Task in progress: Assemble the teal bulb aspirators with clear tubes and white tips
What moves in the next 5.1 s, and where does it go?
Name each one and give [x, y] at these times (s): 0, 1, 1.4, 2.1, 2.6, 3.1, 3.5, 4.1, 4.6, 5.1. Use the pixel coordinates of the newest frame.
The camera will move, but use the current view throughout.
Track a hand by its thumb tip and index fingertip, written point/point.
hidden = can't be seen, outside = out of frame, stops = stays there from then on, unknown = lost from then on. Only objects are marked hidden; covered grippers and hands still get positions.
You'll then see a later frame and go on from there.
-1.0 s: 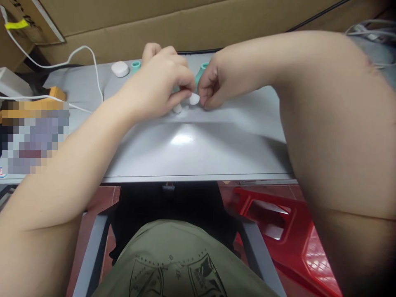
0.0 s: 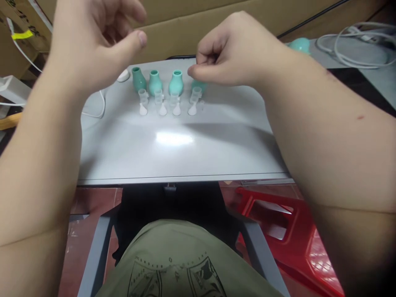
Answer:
white cone tip: [143, 110] [143, 110] [144, 110] [144, 73] [153, 77] [155, 83] [155, 90] [158, 93] [158, 95] [156, 90]
left hand: [154, 47]/[168, 24] [145, 108]/[146, 100] [147, 112]/[148, 108] [152, 75]/[139, 78] [153, 86]/[145, 80] [155, 97]/[155, 76] [165, 105]/[160, 90] [164, 110]/[161, 89] [165, 115]/[157, 93] [159, 99]/[154, 87]
right hand: [198, 69]/[211, 76] [159, 103]/[153, 105] [161, 111]/[160, 120] [164, 80]/[168, 80] [151, 76]/[166, 75] [153, 88]/[165, 78] [154, 91]/[165, 79] [160, 95]/[163, 78] [155, 96]/[163, 82] [154, 91]/[159, 77]

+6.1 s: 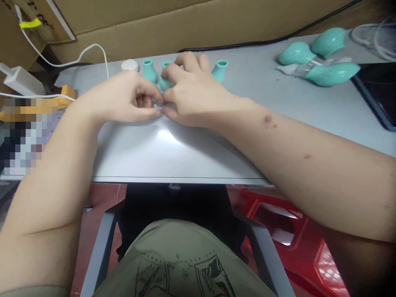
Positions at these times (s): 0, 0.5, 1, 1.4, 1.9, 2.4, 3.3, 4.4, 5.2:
clear plastic tube: [154, 92] [154, 91] [148, 60] [168, 87] [167, 85] [167, 86] [170, 88] [174, 81] [177, 66]
left hand: [161, 113]/[164, 109] [157, 97]/[157, 84] [157, 53]/[162, 37] [180, 75]/[180, 83] [173, 77]/[174, 83] [178, 75]/[177, 82] [179, 73]/[182, 81] [175, 85]/[176, 57] [159, 57]/[158, 30]
right hand: [162, 106]/[167, 106] [167, 98]/[171, 108] [181, 74]/[177, 77] [177, 83]/[177, 84] [174, 83]/[177, 86] [174, 85]/[177, 86] [173, 95]/[165, 91] [172, 90]/[163, 92] [184, 75]/[174, 70]

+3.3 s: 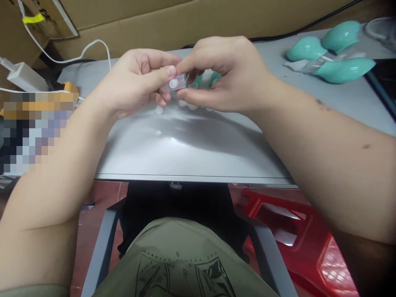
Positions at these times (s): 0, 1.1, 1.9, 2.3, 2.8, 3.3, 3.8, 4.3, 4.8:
clear plastic tube: [175, 83] [179, 77] [183, 60] [188, 57] [188, 63] [188, 60] [186, 66] [186, 70] [183, 66]
teal rubber bulb: [156, 67] [156, 67] [156, 67] [153, 70] [137, 49] [159, 77] stops
left hand: [185, 69]/[188, 77] [180, 81]/[182, 52] [164, 52]/[163, 23] [151, 74]/[139, 37] [142, 28]/[137, 45] [180, 92]/[174, 79] [179, 86]/[168, 83] [182, 90]/[169, 81] [185, 84]/[169, 77]
right hand: [178, 91]/[170, 87] [177, 87]/[167, 88] [189, 70]/[180, 65] [195, 63]/[182, 60] [192, 68]/[180, 66] [187, 57]/[184, 61] [180, 67]/[183, 65] [186, 78]/[180, 70] [186, 75]/[180, 71]

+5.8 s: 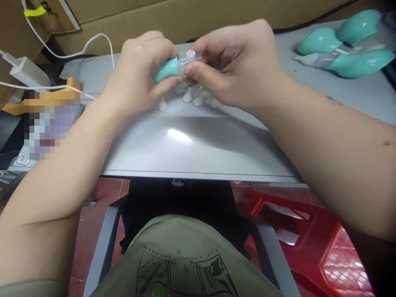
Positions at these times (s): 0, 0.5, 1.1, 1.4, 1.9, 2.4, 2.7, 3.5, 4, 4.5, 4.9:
white cone tip: [163, 105] [163, 105] [163, 105] [163, 105] [181, 86] [191, 59] [191, 62] [192, 66] [190, 74] [189, 77] [188, 78]
clear plastic tube: [189, 60] [188, 59] [187, 60] [146, 21] [165, 70] [173, 70] [174, 68] [177, 70] [177, 75] stops
teal rubber bulb: [165, 70] [166, 67] [166, 67] [126, 38] [150, 76] [157, 77] [157, 77] [158, 77] [158, 80] stops
left hand: [190, 80]/[175, 69] [193, 78]/[176, 69] [184, 79]/[175, 62] [152, 26]/[150, 34] [177, 87]/[162, 83] [180, 80]/[170, 84] [188, 79]/[171, 83] [173, 79]/[181, 78] [192, 85]/[177, 87] [193, 84]/[171, 92] [188, 86]/[169, 94]
right hand: [186, 75]/[184, 74] [185, 71]/[184, 73] [176, 71]/[181, 72] [173, 101]/[162, 79] [183, 89]/[179, 86] [184, 60]/[189, 57] [182, 79]/[183, 62] [191, 73]/[184, 62] [189, 79]/[187, 75] [188, 81]/[188, 76] [188, 81]/[191, 80]

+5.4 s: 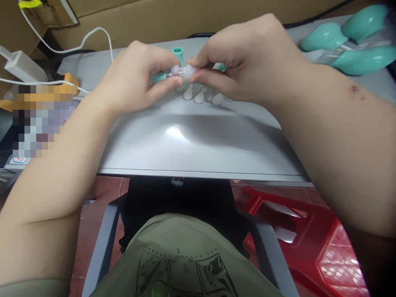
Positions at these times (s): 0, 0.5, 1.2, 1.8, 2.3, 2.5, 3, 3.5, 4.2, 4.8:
white cone tip: [189, 73] [190, 75] outside [146, 22] [147, 19] stops
clear plastic tube: [177, 73] [179, 74] [156, 10] [147, 43] [148, 41] [148, 41] [148, 41] hidden hidden hidden
teal rubber bulb: [158, 78] [161, 81] [143, 31] [152, 66] [151, 57] hidden hidden hidden hidden hidden
white cone tip: [188, 93] [188, 93] [188, 93] [188, 93] [188, 93] [188, 93] [188, 93] [185, 76] [181, 75] [179, 63]
left hand: [171, 84]/[170, 84] [171, 85]/[170, 80] [169, 12]/[169, 29] [166, 59]/[151, 47] unknown
right hand: [188, 78]/[186, 74] [189, 78]/[189, 78] [193, 30]/[179, 9] [193, 77]/[186, 82] [196, 75]/[189, 81] [188, 81]/[188, 83] [188, 90]/[185, 91] [183, 68]/[190, 71] [195, 99]/[195, 98] [198, 66]/[192, 57]

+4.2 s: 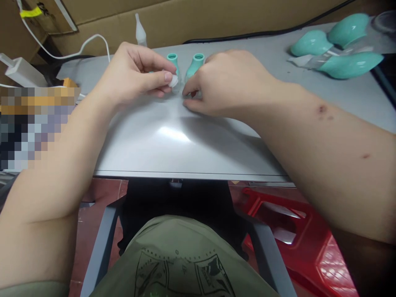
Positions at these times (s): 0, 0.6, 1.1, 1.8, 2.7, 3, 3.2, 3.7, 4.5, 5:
white cone tip: [174, 81] [171, 70] [174, 70] [174, 65] [175, 68] [176, 72] [177, 70] [180, 75] [181, 78] [182, 81]
left hand: [189, 80]/[175, 73] [182, 78]/[176, 56] [188, 80]/[181, 59] [172, 87]/[179, 55] [166, 97]/[176, 52] [175, 95]/[179, 63] [174, 97]/[181, 63] [174, 103]/[180, 71] [174, 103]/[178, 78] [173, 113]/[178, 82]
right hand: [190, 103]/[190, 102] [190, 72]/[184, 64] [171, 74]/[184, 61] [181, 65]/[179, 66] [173, 74]/[187, 66] [173, 75]/[187, 69] [177, 72]/[187, 60] [181, 79]/[187, 71] [180, 79]/[189, 77] [181, 85]/[188, 78]

